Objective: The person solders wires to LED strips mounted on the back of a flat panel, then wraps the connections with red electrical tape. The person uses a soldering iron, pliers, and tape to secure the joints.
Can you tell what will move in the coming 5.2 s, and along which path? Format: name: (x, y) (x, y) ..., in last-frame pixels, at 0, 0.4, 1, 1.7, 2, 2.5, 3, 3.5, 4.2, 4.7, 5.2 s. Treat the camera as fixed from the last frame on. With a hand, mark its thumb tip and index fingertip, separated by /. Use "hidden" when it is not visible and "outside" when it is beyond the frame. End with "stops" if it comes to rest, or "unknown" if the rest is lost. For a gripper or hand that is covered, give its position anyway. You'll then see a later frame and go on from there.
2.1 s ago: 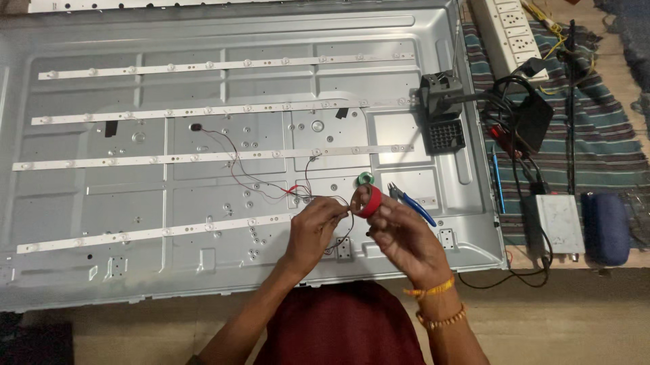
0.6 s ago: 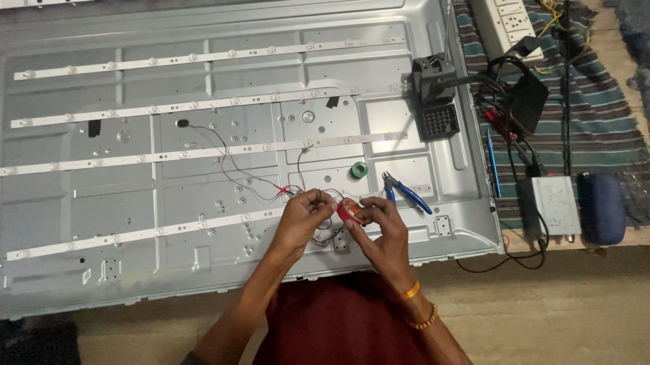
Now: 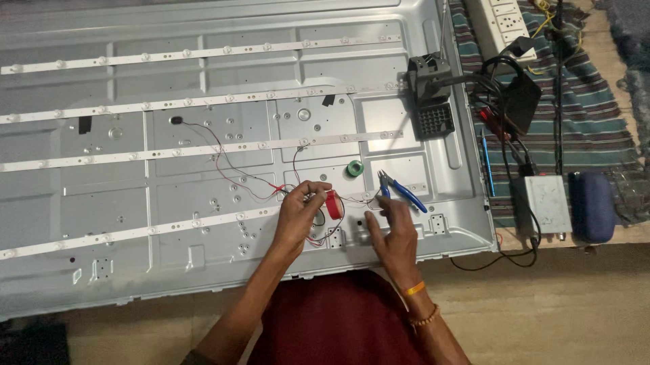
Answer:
red electrical tape roll: (333, 206) (335, 210) (337, 219) (337, 221) (337, 222) (336, 220) (342, 215) (346, 219) (346, 248) (379, 216) (380, 216)
blue-handled cutting pliers: (394, 190) (390, 193) (368, 221) (368, 220) (369, 221) (373, 220) (400, 186) stops
left hand: (325, 193)/(329, 192) (326, 194)/(326, 200) (334, 198)/(335, 204) (336, 200)/(336, 206) (338, 201)/(337, 206) (333, 197)/(332, 202) (331, 198)/(332, 202) (337, 206)/(339, 203) (324, 190)/(326, 194) (334, 206)/(336, 206) (342, 216)/(344, 214)
right hand: (366, 210)/(378, 193) (384, 208)/(402, 180) (365, 229)/(372, 207) (366, 228)/(370, 209) (366, 229)/(369, 210) (369, 232)/(373, 213) (385, 195)/(401, 185) (337, 228)/(344, 206) (334, 253)/(341, 232) (368, 225)/(377, 203) (353, 214)/(350, 204)

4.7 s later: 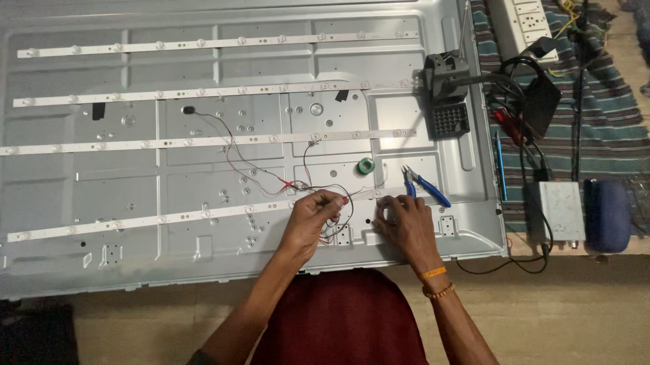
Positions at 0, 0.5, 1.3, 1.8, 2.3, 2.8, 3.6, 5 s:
left hand: (343, 202)/(345, 201) (351, 212)/(353, 210) (349, 208)/(354, 213) (349, 209)/(349, 213) (353, 209)/(354, 210) (322, 176)/(347, 192) (335, 201)/(346, 210) (338, 211)/(340, 220)
right hand: (376, 222)/(386, 201) (362, 210)/(360, 200) (366, 209)/(361, 203) (362, 210)/(360, 203) (364, 210)/(362, 202) (387, 208)/(384, 200) (400, 139)/(401, 126) (348, 219)/(344, 206)

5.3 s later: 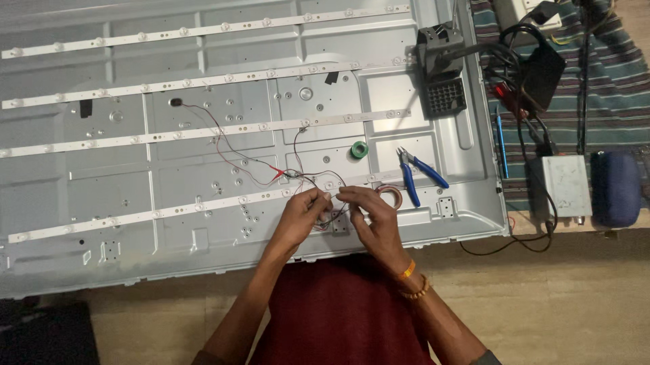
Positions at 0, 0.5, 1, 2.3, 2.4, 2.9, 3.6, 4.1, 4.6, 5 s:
soldering iron: (463, 51) (463, 51) (463, 51) (463, 51) (463, 51) (463, 51) (463, 51) (463, 51) (473, 49) (415, 174)
bunch of thin red and black wires: (295, 175) (292, 177) (300, 184) (295, 163) (297, 162) (298, 167) (284, 171) stops
left hand: (327, 197)/(330, 209) (310, 179)/(316, 183) (286, 173)/(285, 170) (307, 186)/(317, 194) (307, 185)/(317, 193) (297, 198)/(287, 198) (346, 157)/(349, 153) (344, 166)/(347, 169) (336, 167)/(337, 170) (339, 166)/(339, 167)
right hand: (351, 211)/(340, 195) (318, 234)/(316, 223) (328, 227)/(312, 220) (354, 185)/(351, 177) (345, 202)/(343, 192) (375, 180)/(375, 184) (349, 183)/(358, 169) (357, 157)/(352, 160) (459, 42)/(465, 44) (417, 174)/(417, 162)

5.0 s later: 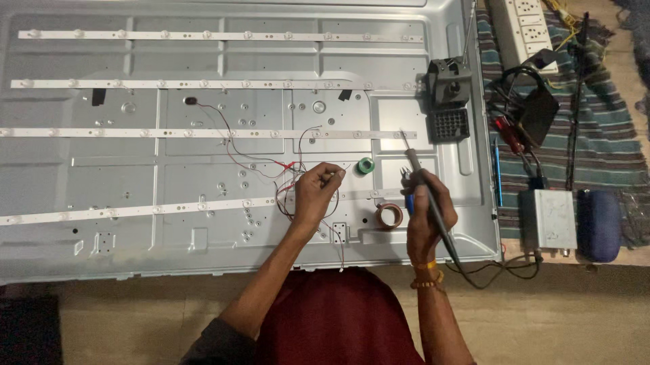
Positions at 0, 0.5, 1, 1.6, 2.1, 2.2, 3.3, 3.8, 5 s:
soldering iron: (425, 188) (387, 210) (388, 209) (411, 194) (384, 187) (383, 185) (500, 91) (472, 71) (472, 79)
left hand: (343, 175)/(343, 176) (352, 179)/(352, 181) (355, 180)/(355, 184) (357, 186)/(356, 190) (361, 195)/(359, 200) (361, 194)/(359, 199) (340, 188)/(338, 194) (347, 188)/(348, 192) (267, 184)/(264, 182)
right hand: (420, 189)/(421, 178) (376, 210)/(382, 199) (378, 209)/(383, 197) (392, 201)/(394, 188) (366, 197)/(375, 189) (362, 195)/(372, 189) (479, 84)/(481, 89) (447, 77)/(474, 76) (428, 168)/(422, 165)

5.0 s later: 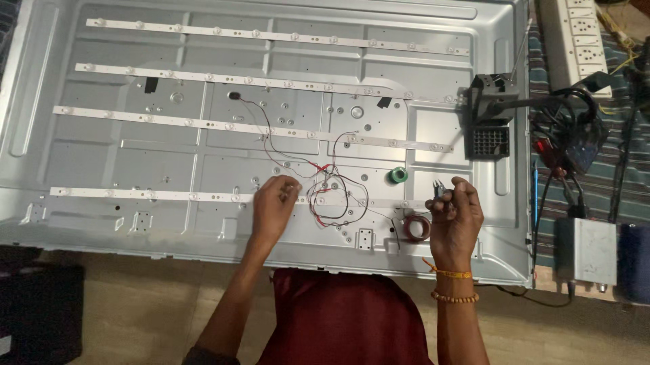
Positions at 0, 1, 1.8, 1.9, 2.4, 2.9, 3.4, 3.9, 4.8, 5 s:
bunch of thin red and black wires: (329, 187) (332, 172) (333, 183) stops
left hand: (297, 183)/(294, 181) (350, 203)/(346, 195) (361, 204)/(361, 195) (362, 209)/(361, 205) (352, 198)/(357, 207) (362, 205)/(366, 201) (363, 208)/(368, 205) (361, 210)/(364, 210) (350, 210)/(363, 195) (355, 219)/(363, 206)
right hand: (462, 185)/(456, 182) (373, 206)/(366, 196) (378, 205)/(375, 200) (380, 205)/(376, 199) (382, 208)/(381, 193) (372, 209)/(371, 200) (371, 211)/(369, 208) (367, 214)/(368, 210) (371, 213)/(370, 208) (369, 217)/(369, 214)

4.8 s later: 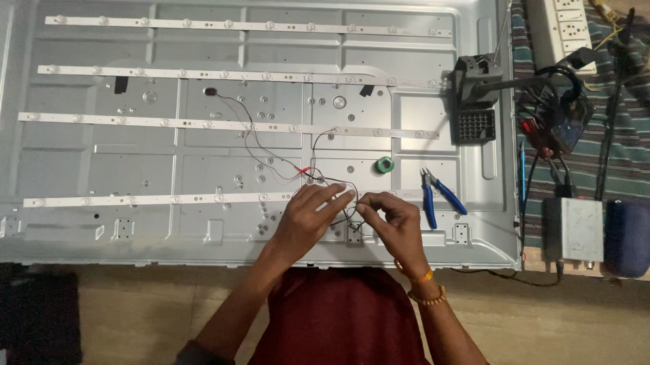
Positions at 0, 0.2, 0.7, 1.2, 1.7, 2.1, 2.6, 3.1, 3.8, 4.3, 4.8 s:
left hand: (338, 206)/(349, 190) (343, 215)/(350, 202) (340, 216)/(345, 198) (342, 214)/(341, 206) (346, 209)/(346, 220) (338, 215)/(346, 203) (340, 202)/(341, 207) (346, 204)/(344, 213) (350, 209)/(350, 212) (353, 203)/(355, 196) (317, 174)/(324, 175)
right hand: (359, 208)/(358, 203) (357, 212)/(357, 209) (357, 214)/(355, 209) (358, 214)/(357, 209) (356, 217)/(353, 211) (360, 215)/(356, 209) (360, 209)/(357, 206) (356, 213)/(353, 207) (360, 212)/(356, 206) (360, 202)/(363, 192) (350, 207)/(346, 194)

